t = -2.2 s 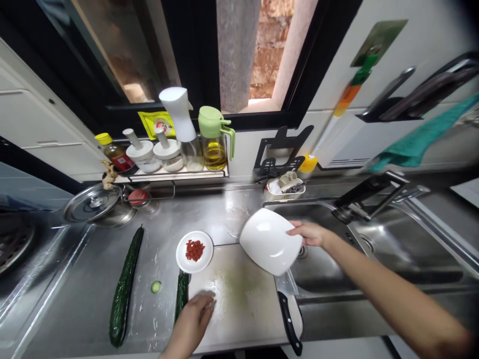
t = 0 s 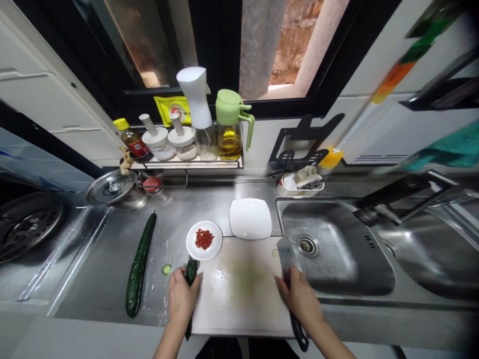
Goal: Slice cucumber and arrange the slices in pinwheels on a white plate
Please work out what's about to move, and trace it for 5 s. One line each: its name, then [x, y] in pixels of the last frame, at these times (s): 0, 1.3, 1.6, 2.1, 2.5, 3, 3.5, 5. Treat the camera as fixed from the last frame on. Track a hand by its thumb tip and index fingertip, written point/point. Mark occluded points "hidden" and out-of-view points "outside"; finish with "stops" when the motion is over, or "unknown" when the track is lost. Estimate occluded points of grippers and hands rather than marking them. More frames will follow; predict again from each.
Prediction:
short cucumber piece: [190, 279] [254, 276] [260, 270] stops
black-handled kitchen knife: [289, 279] [267, 277] [259, 270] [263, 286] [264, 295] [264, 296] [263, 289] [255, 275]
left hand: [197, 275]/[188, 270] [249, 286]/[250, 272] [253, 285]/[257, 276] stops
right hand: [282, 275]/[287, 271] [280, 304]/[274, 293] [284, 302]/[268, 288] [299, 338]/[273, 303] [296, 346]/[272, 309] [294, 346]/[272, 311] [297, 339]/[272, 307] [281, 312]/[264, 295]

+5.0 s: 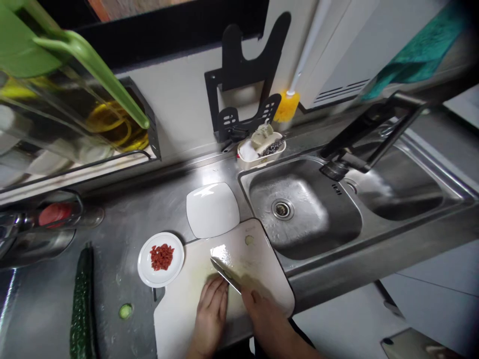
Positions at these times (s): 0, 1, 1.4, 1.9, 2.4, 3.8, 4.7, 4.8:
black-handled kitchen knife: [228, 277] [239, 291] [237, 288] [235, 282] [229, 278] [238, 289] [233, 283] [232, 281]
right hand: [263, 308]/[244, 292] [282, 332]/[256, 308] [275, 324]/[254, 304] [270, 318]/[251, 304] [260, 308]/[243, 293] [278, 327]/[256, 309] [267, 316]/[250, 303] [266, 315]/[248, 301]

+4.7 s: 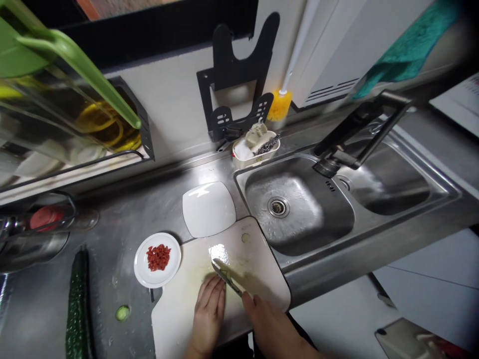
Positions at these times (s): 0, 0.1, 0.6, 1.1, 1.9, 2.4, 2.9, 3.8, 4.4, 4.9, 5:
black-handled kitchen knife: [230, 280] [229, 278] [229, 275] [235, 286] [234, 286] [231, 281] [227, 276] [238, 292] [235, 288] [232, 284] [231, 282]
right hand: [263, 311]/[246, 300] [262, 310]/[245, 298] [259, 305]/[244, 291] [274, 322]/[252, 302] [271, 320]/[253, 305] [265, 313]/[249, 303] [256, 305]/[243, 296] [279, 330]/[255, 308] [273, 321]/[255, 312] [267, 315]/[251, 308] [265, 312]/[250, 306]

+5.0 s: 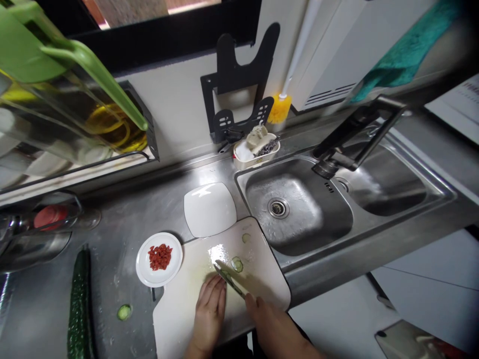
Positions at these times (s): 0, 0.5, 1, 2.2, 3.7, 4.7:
black-handled kitchen knife: [232, 281] [229, 278] [241, 268] [236, 289] hidden [237, 289]
right hand: [266, 311]/[250, 305] [259, 304]/[246, 297] [273, 306]/[256, 292] [273, 319]/[256, 313] unknown

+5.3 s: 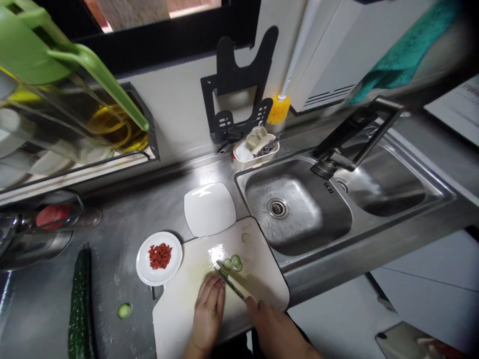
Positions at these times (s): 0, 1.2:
right hand: [267, 313]/[251, 310] [266, 309]/[248, 294]

